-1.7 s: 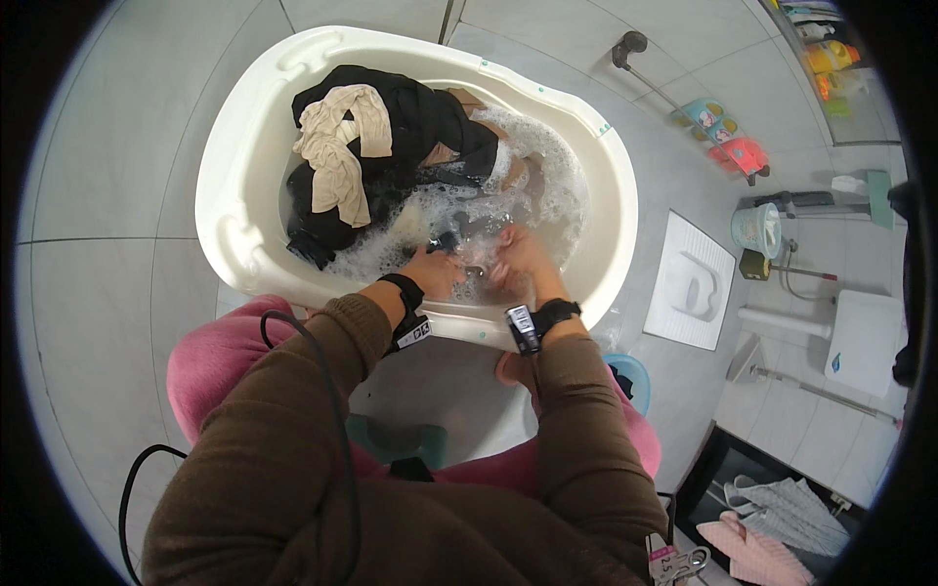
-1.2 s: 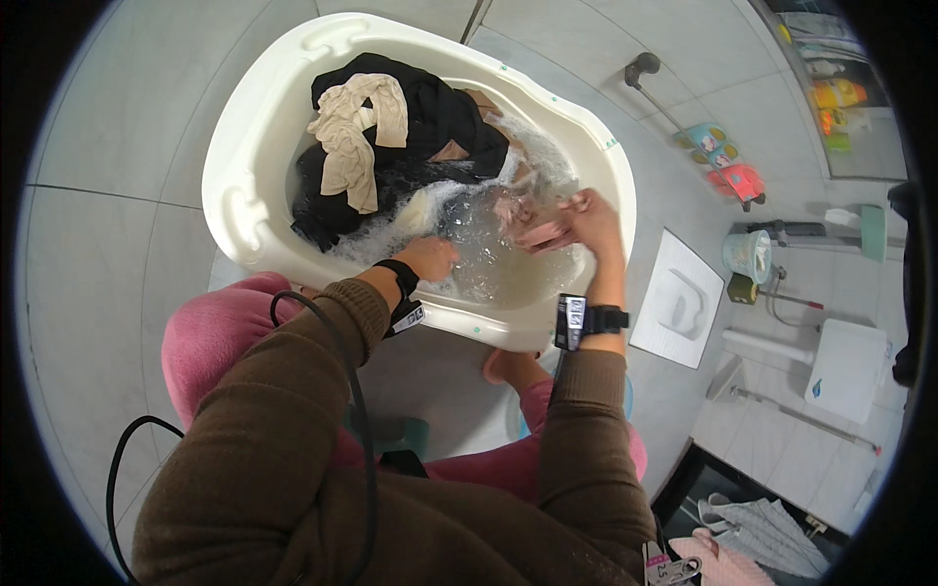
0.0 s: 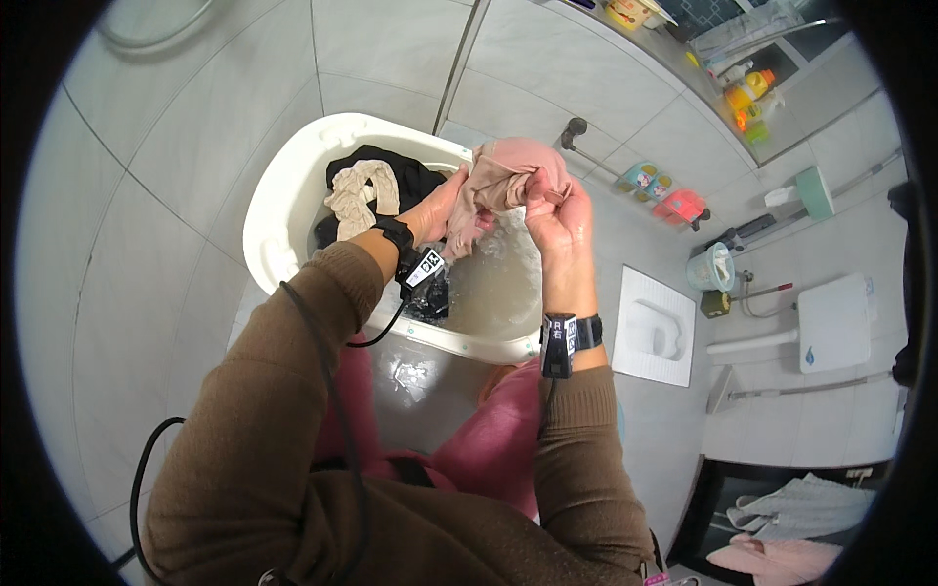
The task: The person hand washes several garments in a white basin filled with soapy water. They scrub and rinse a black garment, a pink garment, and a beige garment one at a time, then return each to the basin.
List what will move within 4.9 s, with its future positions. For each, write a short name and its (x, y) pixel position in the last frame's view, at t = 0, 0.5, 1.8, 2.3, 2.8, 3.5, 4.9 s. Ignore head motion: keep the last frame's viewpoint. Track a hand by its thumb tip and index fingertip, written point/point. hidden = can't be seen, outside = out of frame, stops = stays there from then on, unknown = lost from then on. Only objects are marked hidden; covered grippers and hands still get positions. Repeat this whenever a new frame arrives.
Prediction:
pink garment: (498, 179) (505, 183) (457, 258) (457, 261) (482, 228) (454, 271) (464, 168)
left hand: (467, 162)/(497, 196) (471, 148)/(516, 195) (495, 241)/(504, 236) (509, 254)/(517, 227) (510, 212)/(513, 216) (505, 256)/(502, 251) (498, 178)/(500, 177)
right hand: (560, 172)/(544, 161) (540, 177)/(526, 175) (471, 191)/(477, 185) (497, 193)/(502, 194) (568, 169)/(529, 162) (489, 202)/(495, 199) (523, 163)/(504, 179)

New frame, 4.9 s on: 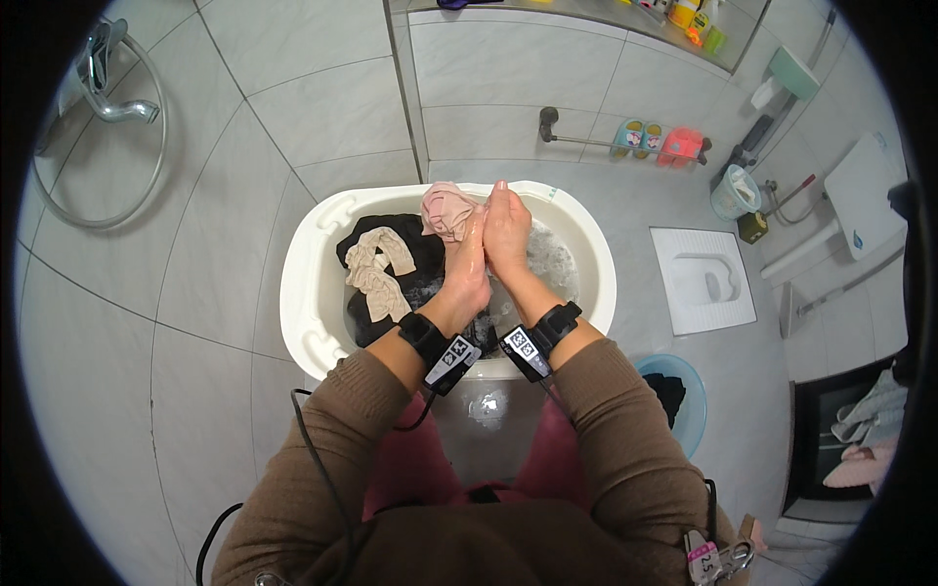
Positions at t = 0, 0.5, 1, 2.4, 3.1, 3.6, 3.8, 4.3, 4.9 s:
pink garment: (446, 212) (465, 201) (410, 197) (432, 215) (623, 228) (662, 429) stops
left hand: (478, 209)/(482, 206) (502, 218)/(475, 195) (436, 188)/(456, 194) (460, 209)/(453, 188) (496, 257)/(499, 242) (510, 261)/(513, 254) (493, 252)/(496, 241) (381, 291)/(377, 290) (380, 270)/(357, 250)
right hand: (496, 185)/(486, 207) (482, 198)/(460, 205) (471, 245)/(455, 201) (468, 247)/(483, 229) (632, 226)/(645, 196) (699, 377)/(702, 369) (663, 309)/(663, 300) (493, 292)/(493, 281) (505, 292)/(506, 284)

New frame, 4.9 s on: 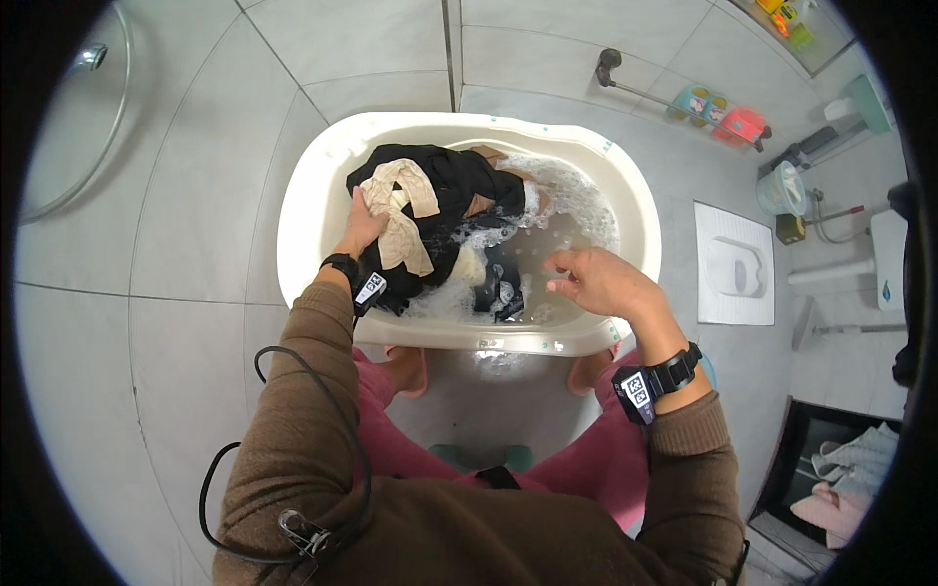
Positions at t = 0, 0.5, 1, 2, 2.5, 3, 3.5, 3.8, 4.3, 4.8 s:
beige garment: (399, 208) (416, 204) (534, 257) (584, 262) (567, 246) (545, 234) (545, 276) (530, 283) (531, 266) (517, 269)
left hand: (387, 213)/(361, 186) (417, 224)/(405, 208) (505, 207)/(511, 210) (554, 145)/(543, 160) (455, 89)/(433, 101) (468, 158)/(478, 169) (490, 259)/(485, 264) (502, 257)/(513, 275) (521, 250)/(530, 252) (490, 253)/(509, 263)
right hand: (552, 282)/(553, 268) (547, 284)/(546, 267) (546, 290)/(550, 234) (529, 227)/(533, 193) (615, 190)/(603, 181) (607, 220)/(605, 223) (585, 249)/(603, 240) (537, 263)/(536, 269) (546, 236)/(556, 247) (524, 271)/(526, 266)

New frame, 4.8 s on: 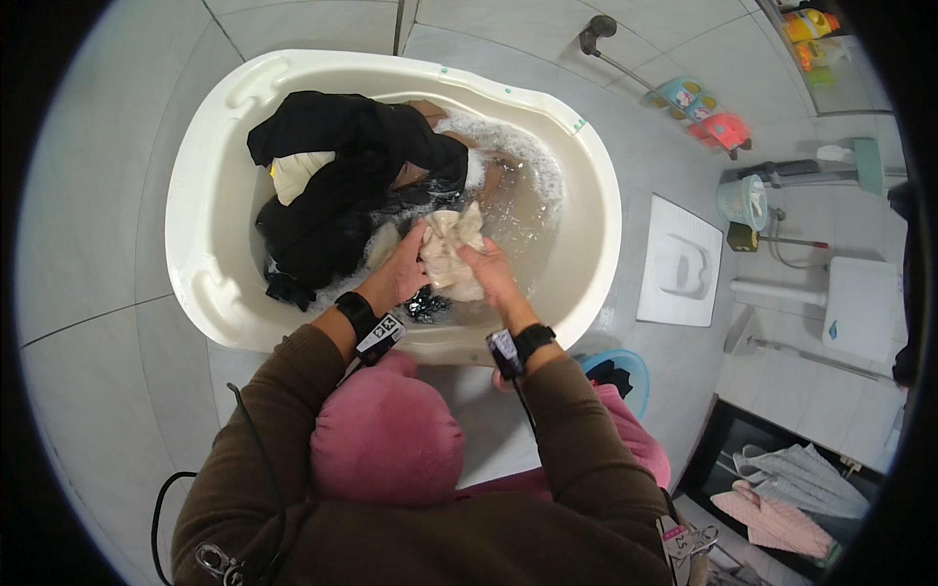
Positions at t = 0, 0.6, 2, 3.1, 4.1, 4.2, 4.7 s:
beige garment: (451, 251) (471, 238) (443, 262) (433, 255) (468, 233) (471, 231) (416, 248)
left hand: (422, 220)/(442, 231) (434, 231)/(430, 223) (420, 225)/(445, 242) (427, 215)/(455, 237) (383, 194)/(392, 200) (396, 193)/(395, 195) (421, 205)/(436, 235)
right hand: (458, 244)/(460, 237) (517, 221)/(531, 231) (439, 253)/(437, 252) (420, 247)/(425, 249) (569, 223)/(572, 226) (549, 214)/(565, 215) (405, 259)/(407, 257)

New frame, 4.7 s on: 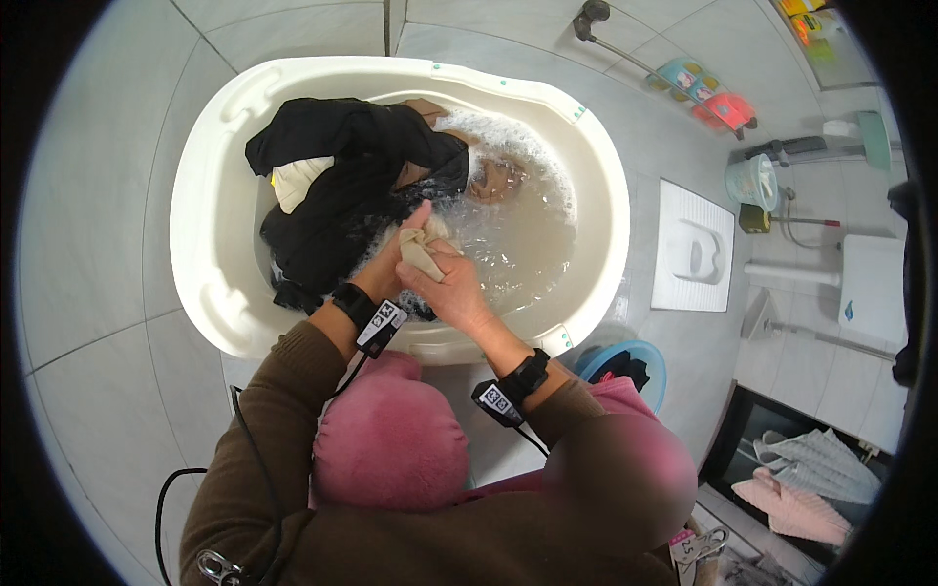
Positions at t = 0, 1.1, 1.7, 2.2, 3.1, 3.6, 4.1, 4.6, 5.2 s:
beige garment: (421, 249) (413, 262) (447, 237) (433, 256) (415, 255) (463, 246) (420, 260) (475, 229) (448, 271)
left hand: (424, 205)/(441, 234) (424, 223)/(446, 236) (409, 218)/(426, 238) (431, 233)/(446, 238) (422, 219)/(444, 229) (417, 230)/(422, 239) (434, 228)/(445, 229) (415, 224)/(417, 224) (437, 239)/(443, 238)
right hand: (409, 261)/(411, 258) (412, 245)/(427, 254) (478, 233)/(495, 234) (432, 216)/(441, 222) (411, 242)/(421, 247) (502, 231)/(525, 219) (407, 246)/(417, 245) (509, 225)/(531, 218) (449, 228)/(456, 235)

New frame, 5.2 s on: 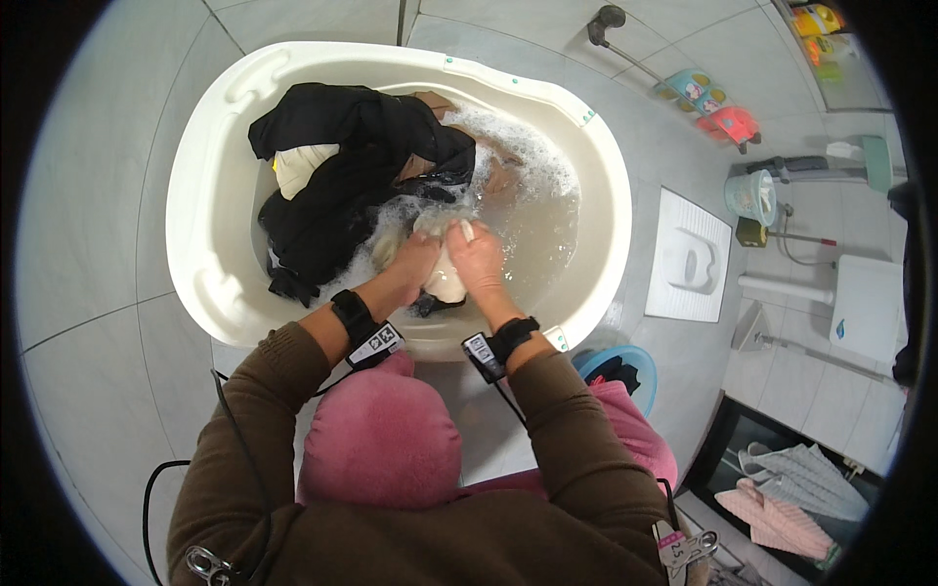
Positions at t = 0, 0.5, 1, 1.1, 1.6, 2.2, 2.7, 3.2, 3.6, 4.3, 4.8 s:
beige garment: (447, 267) (464, 233) (433, 230) (439, 256) (461, 232) (456, 244) (458, 223) (457, 234) (473, 225) (481, 241) (474, 237)
left hand: (437, 234)/(444, 233) (414, 227)/(413, 227) (428, 201)/(457, 217) (447, 216)/(464, 225) (424, 220)/(425, 224) (450, 217)/(456, 221) (436, 224)/(431, 214) (453, 217)/(465, 225) (431, 212)/(418, 208) (478, 227)/(478, 233) (440, 238)/(409, 223)
right hand: (451, 224)/(457, 231) (534, 229)/(547, 223) (414, 249)/(426, 256) (435, 223)/(442, 234) (504, 226)/(524, 225) (472, 198)/(476, 207) (483, 234)/(493, 232) (458, 196)/(467, 210) (508, 237)/(535, 231) (491, 196)/(497, 209) (466, 261)/(465, 259)

